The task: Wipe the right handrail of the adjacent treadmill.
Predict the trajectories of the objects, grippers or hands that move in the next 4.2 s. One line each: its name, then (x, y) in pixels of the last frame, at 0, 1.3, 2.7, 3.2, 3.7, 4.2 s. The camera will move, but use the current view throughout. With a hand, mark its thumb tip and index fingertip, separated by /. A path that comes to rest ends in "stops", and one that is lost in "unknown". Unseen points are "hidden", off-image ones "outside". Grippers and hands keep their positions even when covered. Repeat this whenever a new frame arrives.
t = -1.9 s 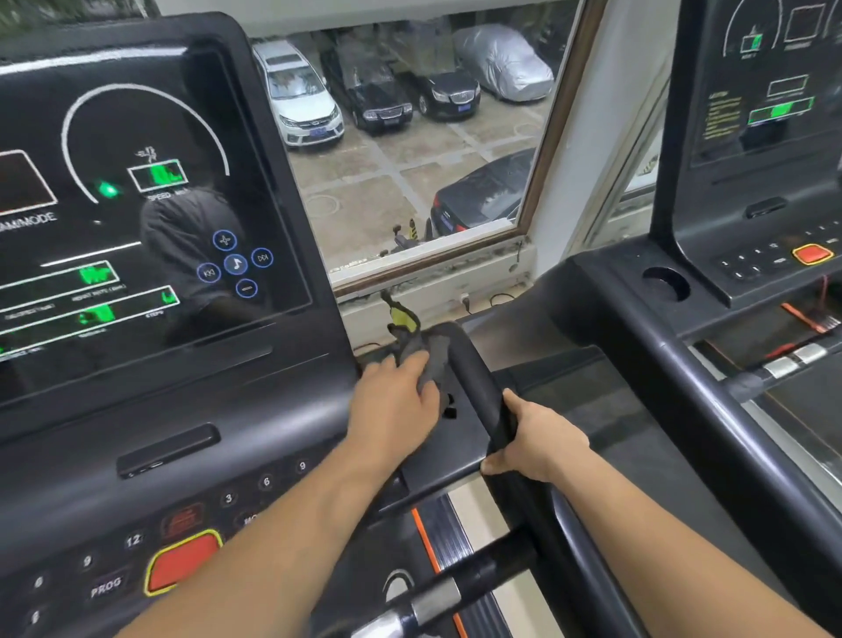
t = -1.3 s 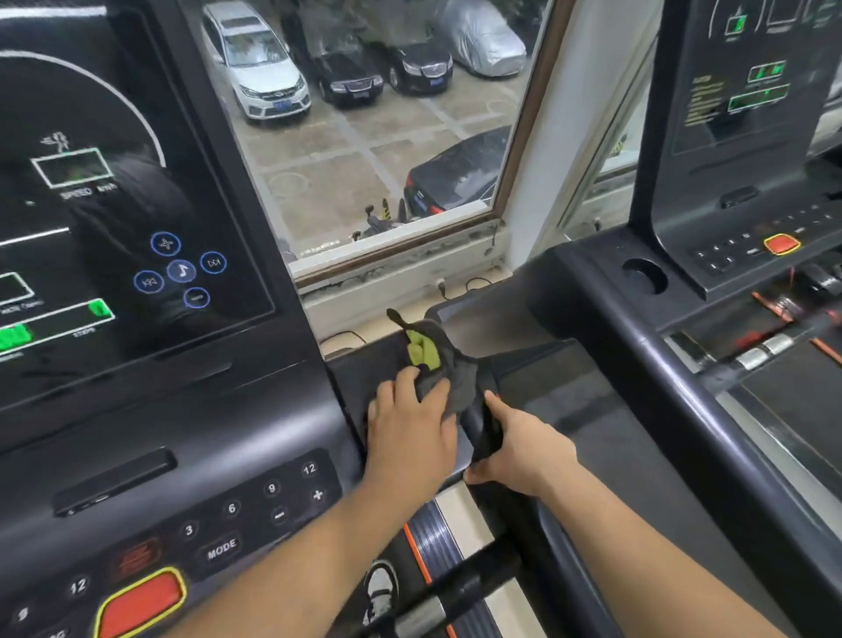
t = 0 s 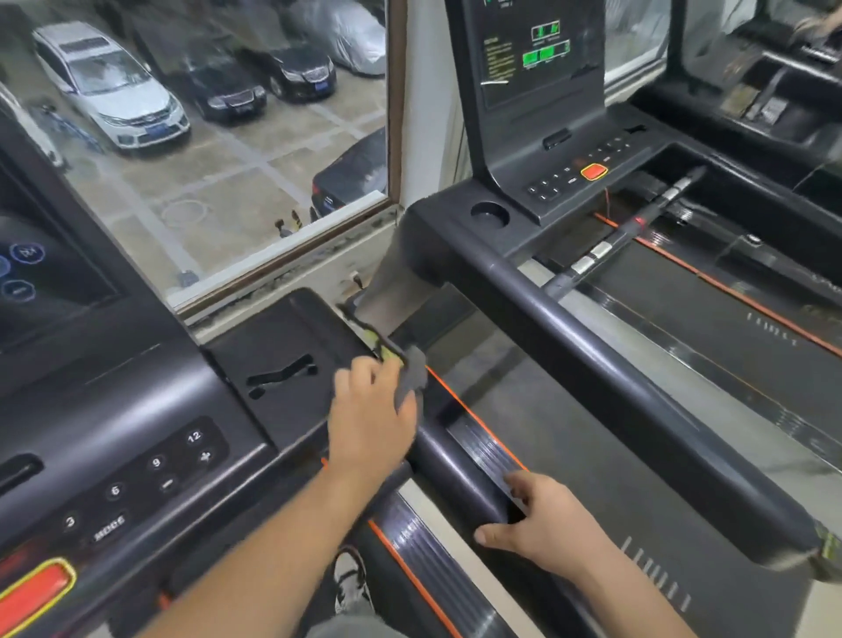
gray and green cleaning cloth: (399, 367) (431, 396) (599, 593) outside outside outside
left hand: (409, 398)/(394, 370) (431, 400)/(419, 393) (602, 630)/(597, 588) outside outside outside
right hand: (470, 538)/(496, 479) (465, 531)/(482, 486) outside outside outside outside

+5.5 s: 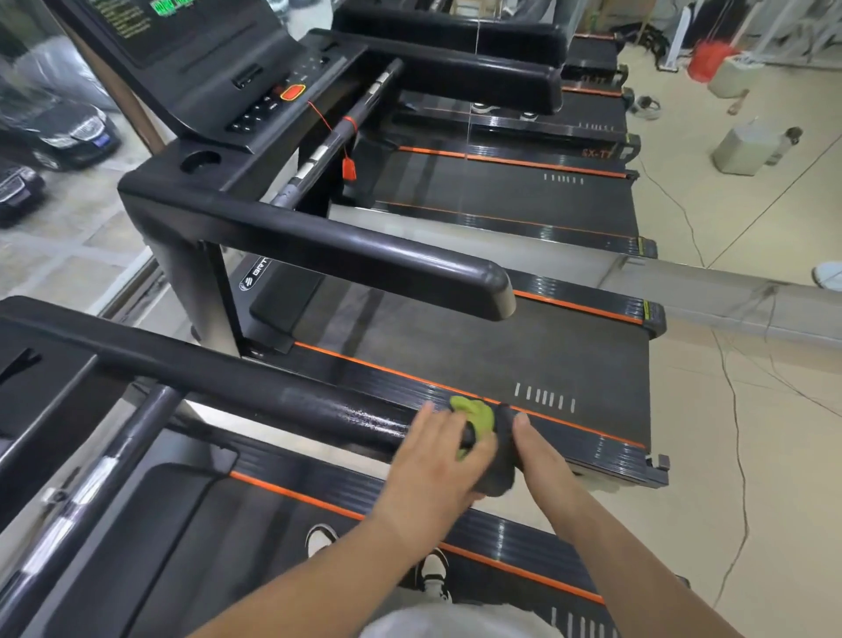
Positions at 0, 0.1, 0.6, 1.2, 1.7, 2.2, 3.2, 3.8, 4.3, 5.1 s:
gray and green cleaning cloth: (484, 442) (502, 443) (320, 400) (320, 397) (237, 375) (202, 363) (327, 392) (468, 443) (251, 438) (239, 397)
left hand: (469, 495)/(481, 438) (486, 474)/(512, 449) (328, 400)/(310, 380) (315, 379)/(300, 372) (228, 362)/(216, 358) (188, 314)/(176, 330) (323, 363)/(308, 370) (476, 478)/(463, 455) (225, 439)/(240, 439) (250, 376)/(213, 401)
right hand: (516, 414)/(481, 426) (517, 413)/(491, 432) (464, 412)/(481, 448) (433, 380)/(450, 407) (314, 370)/(325, 376) (248, 412)/(280, 383) (439, 383)/(460, 423) (467, 378)/(483, 416) (294, 425)/(321, 403) (317, 385)/(324, 393)

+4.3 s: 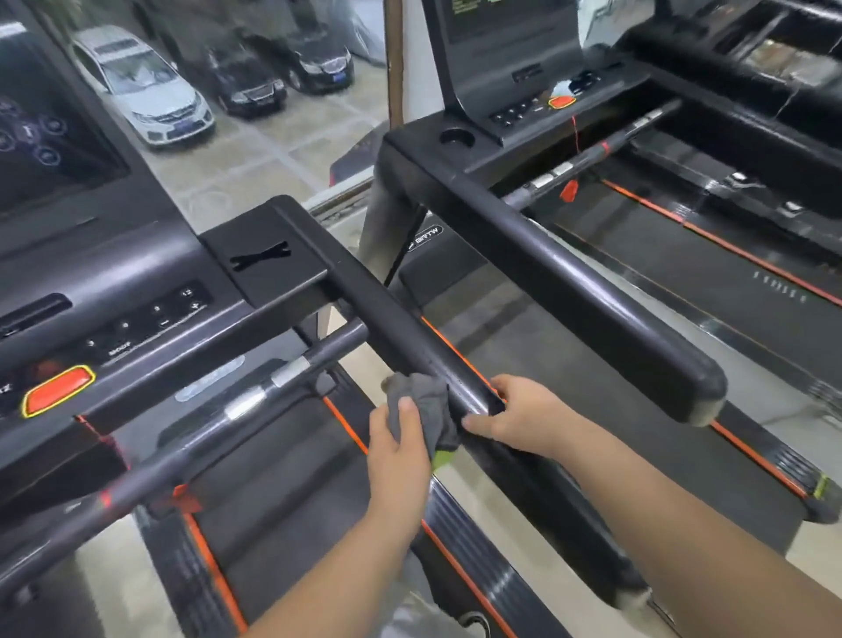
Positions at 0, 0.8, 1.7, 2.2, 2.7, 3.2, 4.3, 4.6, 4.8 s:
gray and green cleaning cloth: (424, 412) (417, 365) (651, 569) (650, 629) (694, 537) outside outside outside outside
left hand: (407, 402)/(413, 406) (438, 354)/(393, 355) (647, 589)/(636, 548) outside/(646, 636) (689, 611)/(700, 588) outside outside outside outside
right hand: (464, 422)/(489, 413) (497, 397)/(497, 406) (737, 574)/(705, 604) outside outside outside outside outside outside

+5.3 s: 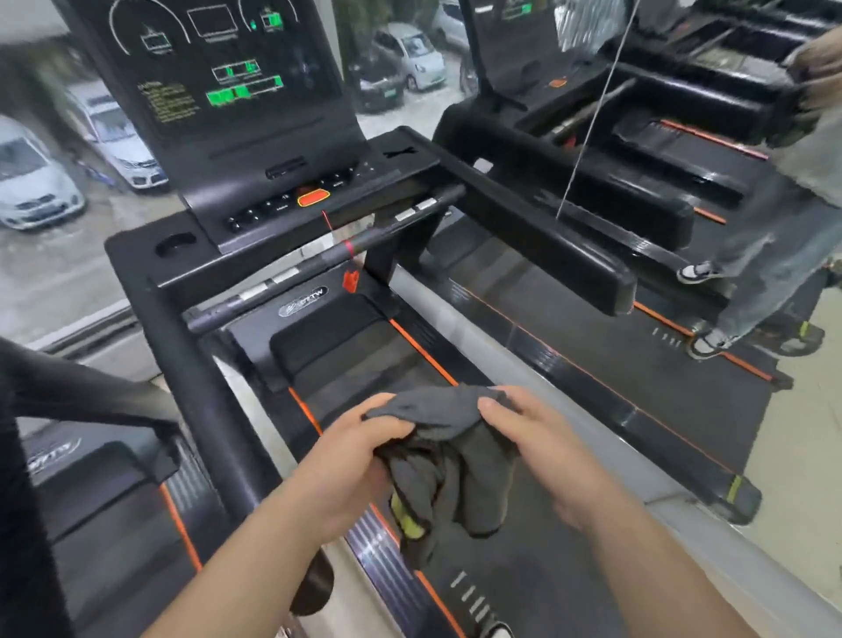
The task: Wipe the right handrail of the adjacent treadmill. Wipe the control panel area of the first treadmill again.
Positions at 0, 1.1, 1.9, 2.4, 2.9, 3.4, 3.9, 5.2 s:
gray and green cleaning cloth: (445, 463) (308, 225) (116, 211) (167, 241) (192, 257) (168, 244) (197, 251) (158, 228)
left hand: (409, 432)/(424, 411) (284, 207)/(284, 211) (135, 211)/(127, 215) (180, 250)/(183, 249) (178, 236)/(181, 247) (181, 249)/(183, 242) (173, 232)/(179, 246) (193, 236)/(187, 238)
right hand: (479, 397)/(470, 399) (303, 191)/(295, 198) (207, 234)/(170, 207) (207, 231)/(176, 213) (214, 240)/(185, 222) (215, 240)/(187, 224) (208, 231)/(186, 222) (207, 236)/(170, 201)

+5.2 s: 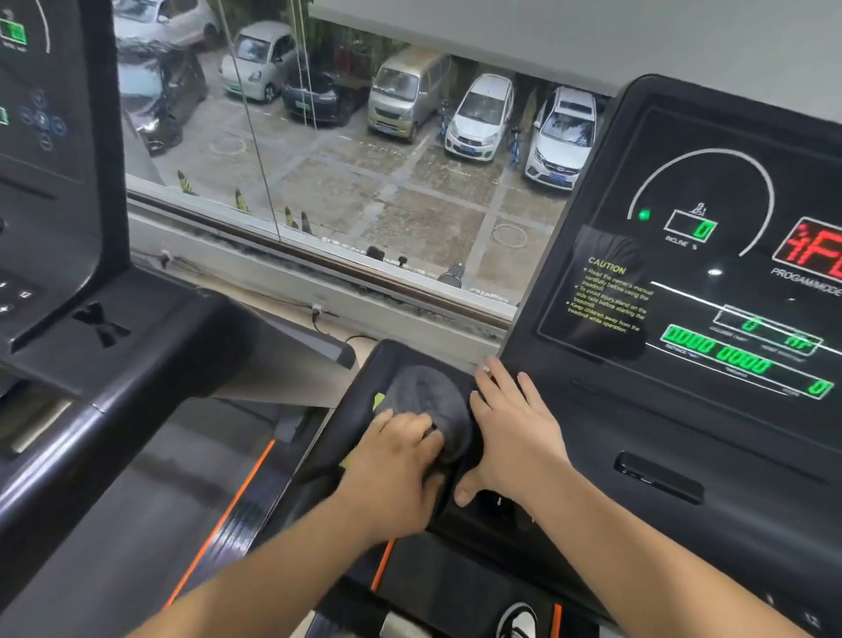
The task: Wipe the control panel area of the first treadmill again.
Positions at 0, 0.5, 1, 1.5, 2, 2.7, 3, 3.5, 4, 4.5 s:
gray and green cleaning cloth: (421, 412) (439, 355) (451, 368) (442, 369) (398, 392) (406, 338) (386, 386) (397, 347) (360, 365) (383, 345)
left hand: (437, 470)/(433, 452) (454, 349)/(444, 350) (453, 351)/(451, 348) (441, 400)/(442, 380) (403, 433)/(401, 407) (423, 353)/(412, 333) (405, 435)/(386, 394) (415, 359)/(389, 334) (386, 351)/(352, 357) (409, 356)/(375, 329)
right hand: (448, 492)/(473, 380) (447, 489)/(477, 367) (452, 490)/(468, 389) (452, 491)/(468, 397) (450, 495)/(466, 406) (446, 489)/(433, 374) stops

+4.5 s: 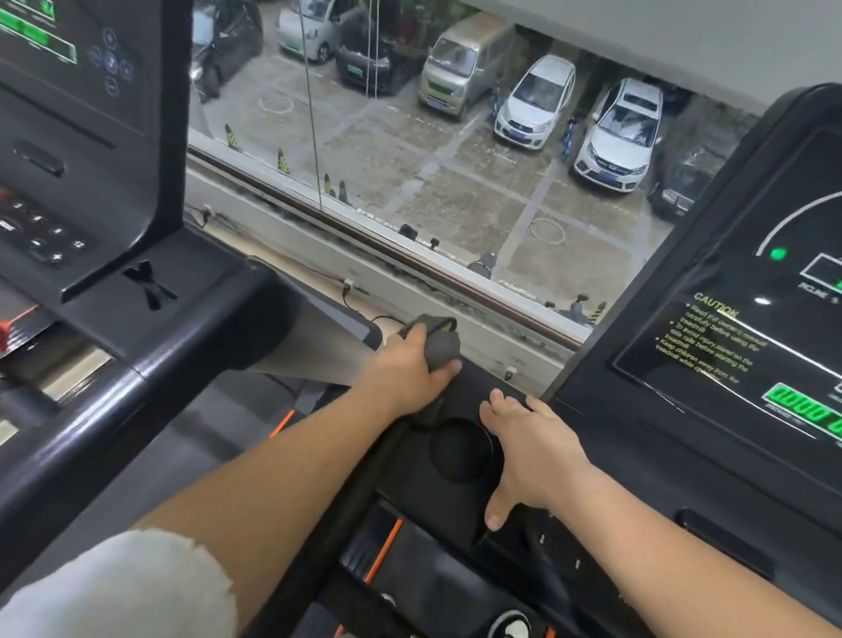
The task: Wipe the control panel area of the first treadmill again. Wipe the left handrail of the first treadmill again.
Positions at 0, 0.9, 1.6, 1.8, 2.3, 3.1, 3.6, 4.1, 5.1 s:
gray and green cleaning cloth: (432, 347) (459, 355) (393, 397) (372, 445) (459, 452) (481, 484) (475, 398) (385, 451) (386, 446)
left hand: (459, 365)/(424, 328) (479, 381)/(463, 340) (408, 379)/(380, 371) (392, 468)/(360, 431) (475, 505)/(463, 471) (502, 479)/(509, 483) (479, 450)/(482, 391) (397, 462)/(368, 440) (393, 450)/(369, 415)
right hand: (478, 519)/(478, 387) (481, 518)/(480, 389) (484, 522)/(495, 456) (487, 526)/(500, 473) (524, 528)/(533, 452) (527, 525)/(528, 450) (527, 519)/(531, 428) (503, 523)/(496, 469) (425, 517)/(419, 461)

